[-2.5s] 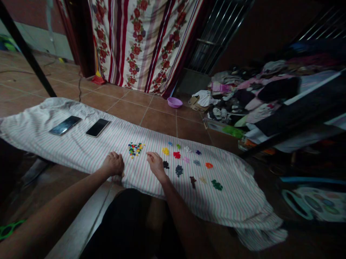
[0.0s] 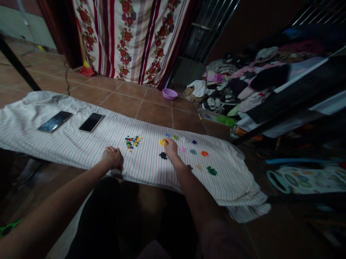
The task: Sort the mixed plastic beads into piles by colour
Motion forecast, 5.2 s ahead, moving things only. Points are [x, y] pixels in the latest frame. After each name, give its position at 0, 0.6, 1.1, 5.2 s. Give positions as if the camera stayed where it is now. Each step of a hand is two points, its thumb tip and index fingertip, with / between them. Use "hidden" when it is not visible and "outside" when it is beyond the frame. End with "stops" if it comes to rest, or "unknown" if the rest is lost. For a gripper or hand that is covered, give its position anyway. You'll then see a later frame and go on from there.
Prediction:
right hand: [166, 142]/[162, 141] [160, 144]/[155, 141] [136, 147]/[137, 144] [190, 156]/[187, 153]

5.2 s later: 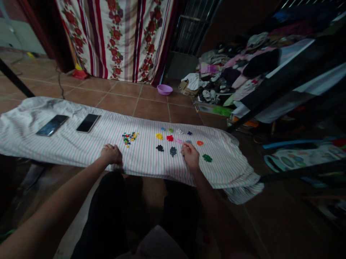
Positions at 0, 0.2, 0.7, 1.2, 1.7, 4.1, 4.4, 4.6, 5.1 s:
small dark bead: hidden hidden hidden hidden [134, 145] [188, 134] hidden hidden hidden
right hand: [185, 146]/[183, 144] [152, 148]/[150, 145] [131, 145]/[129, 141] [132, 146]/[132, 145] [134, 148]/[133, 145] [189, 133]/[190, 132] [169, 130]/[168, 129] [154, 133]/[153, 132] [135, 143]/[133, 140]

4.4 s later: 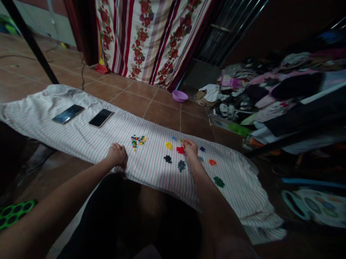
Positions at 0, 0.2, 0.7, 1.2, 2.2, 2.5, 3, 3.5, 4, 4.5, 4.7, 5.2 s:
small yellow bead: hidden hidden hidden [142, 147] [145, 158] [151, 155] [170, 147] [171, 145] [171, 145] hidden hidden hidden
right hand: [181, 141]/[180, 140] [165, 141]/[163, 139] [142, 147]/[141, 143] [142, 147]/[143, 146] [146, 160]/[144, 158] [152, 159]/[149, 157] [172, 149]/[169, 146] [173, 146]/[170, 144] [173, 146]/[169, 144] [162, 144]/[158, 142] [153, 144]/[149, 143] [144, 145]/[141, 142]

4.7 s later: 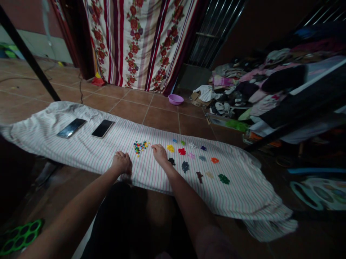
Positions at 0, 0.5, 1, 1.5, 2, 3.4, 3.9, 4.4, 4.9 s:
small green bead: hidden hidden hidden [146, 150] [150, 160] [225, 182] [229, 181] hidden hidden
right hand: [155, 149]/[151, 148] [146, 151]/[143, 148] [145, 149]/[144, 148] [148, 153]/[146, 152] [151, 165]/[149, 163] [229, 186]/[224, 180] [233, 185]/[227, 178] [225, 179]/[220, 175] [174, 176]/[169, 173]

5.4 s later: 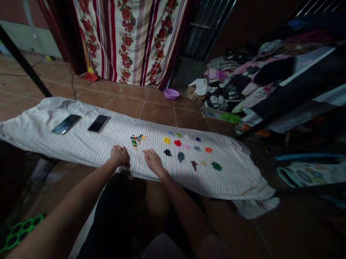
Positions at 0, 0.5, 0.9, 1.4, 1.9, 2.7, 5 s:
small brown bead: hidden hidden hidden hidden [140, 149] [152, 155] [192, 159]
right hand: [146, 155]/[142, 152] [137, 147]/[134, 144] [138, 147]/[135, 146] [138, 148]/[135, 146] [141, 151]/[140, 149] [152, 158]/[149, 156] [195, 161]/[192, 158]

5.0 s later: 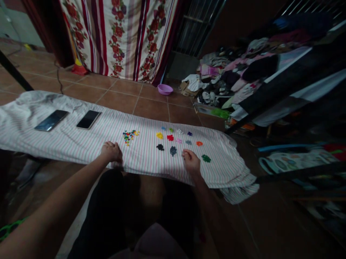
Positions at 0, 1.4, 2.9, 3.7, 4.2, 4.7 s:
small green bead: hidden hidden [146, 148] [184, 159] [205, 161] [207, 157]
right hand: [186, 154]/[183, 151] [128, 137]/[126, 136] [146, 151]/[144, 150] [184, 163]/[183, 161] [207, 164]/[205, 161] [211, 158]/[207, 156]

